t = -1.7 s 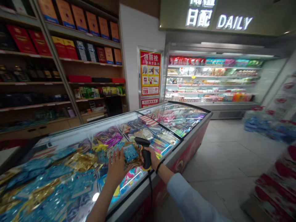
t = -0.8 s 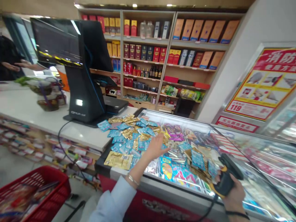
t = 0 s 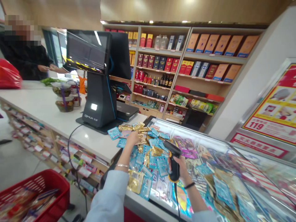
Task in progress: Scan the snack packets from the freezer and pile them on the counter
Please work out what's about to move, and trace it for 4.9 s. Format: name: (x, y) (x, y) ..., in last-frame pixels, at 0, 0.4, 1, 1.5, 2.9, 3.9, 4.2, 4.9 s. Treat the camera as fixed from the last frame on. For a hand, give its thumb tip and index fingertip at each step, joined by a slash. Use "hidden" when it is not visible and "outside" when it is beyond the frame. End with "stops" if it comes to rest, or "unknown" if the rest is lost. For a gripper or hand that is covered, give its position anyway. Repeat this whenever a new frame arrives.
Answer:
black and yellow barcode scanner: (174, 160) (173, 160) (174, 162) (172, 164) outside outside (250, 194) (182, 163)
gold snack packet: (138, 128) (145, 127) (147, 127) (144, 128) (225, 181) (224, 184) stops
left hand: (141, 140)/(139, 134) (144, 129)/(143, 125) (145, 130)/(144, 125) (141, 130)/(142, 128) (215, 177)/(217, 171) (210, 170)/(203, 154) (168, 137)/(167, 131) (150, 138)/(150, 133)
right hand: (172, 156)/(169, 155) (172, 156)/(169, 156) (172, 157)/(169, 160) (172, 158)/(170, 160) outside/(269, 217) outside/(269, 216) (251, 190)/(240, 183) (181, 157)/(176, 158)

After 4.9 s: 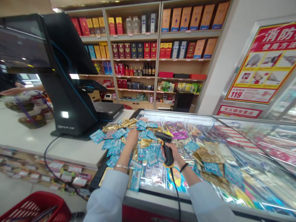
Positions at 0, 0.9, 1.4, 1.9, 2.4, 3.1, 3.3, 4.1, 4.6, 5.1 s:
black and yellow barcode scanner: (167, 148) (167, 150) (167, 149) (167, 150) (168, 149) (176, 148) (194, 157) (268, 187) (272, 189) (271, 190)
blue snack packet: hidden hidden (142, 135) (135, 123) (135, 122) (142, 123) (151, 126) (213, 158) (215, 160) (212, 160)
left hand: (137, 133)/(137, 128) (138, 140)/(135, 136) (139, 139)/(138, 139) (132, 126)/(131, 127) (132, 124)/(131, 125) (139, 126)/(138, 123) (148, 128)/(147, 125) (209, 160)/(210, 156) (212, 167)/(208, 156) (189, 147)/(187, 142)
right hand: (165, 143)/(162, 145) (166, 144)/(161, 145) (165, 144)/(161, 145) (165, 145)/(162, 147) (166, 144)/(164, 147) (176, 144)/(173, 145) (193, 152)/(188, 153) (274, 186)/(260, 179) (275, 187)/(262, 180) (276, 189)/(261, 180)

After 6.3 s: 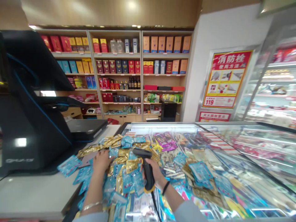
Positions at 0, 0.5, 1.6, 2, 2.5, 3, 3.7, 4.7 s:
black and yellow barcode scanner: (147, 168) (147, 169) (149, 169) (148, 169) (161, 171) (242, 190) hidden (149, 170)
blue snack packet: hidden (116, 152) (124, 144) (124, 144) (125, 146) (187, 169) (204, 179) (196, 181)
left hand: (113, 156)/(109, 151) (116, 155)/(116, 148) (124, 146)/(122, 142) (124, 145)/(121, 143) (123, 146)/(118, 141) (184, 167)/(179, 151) (195, 178)/(188, 164) (104, 155)/(100, 151)
right hand: (146, 158)/(141, 163) (146, 158)/(141, 163) (149, 159)/(144, 166) (148, 160)/(144, 165) (158, 164)/(155, 163) (236, 182)/(232, 188) unknown

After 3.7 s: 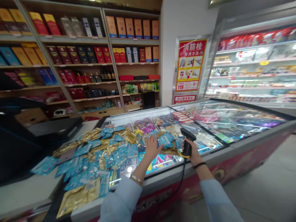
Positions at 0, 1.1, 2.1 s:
blue snack packet: (164, 141) (157, 142) (157, 142)
blue snack packet: hidden (82, 146) (91, 137)
left hand: (162, 143)/(158, 136) (83, 148)/(78, 147) (87, 139)/(82, 132)

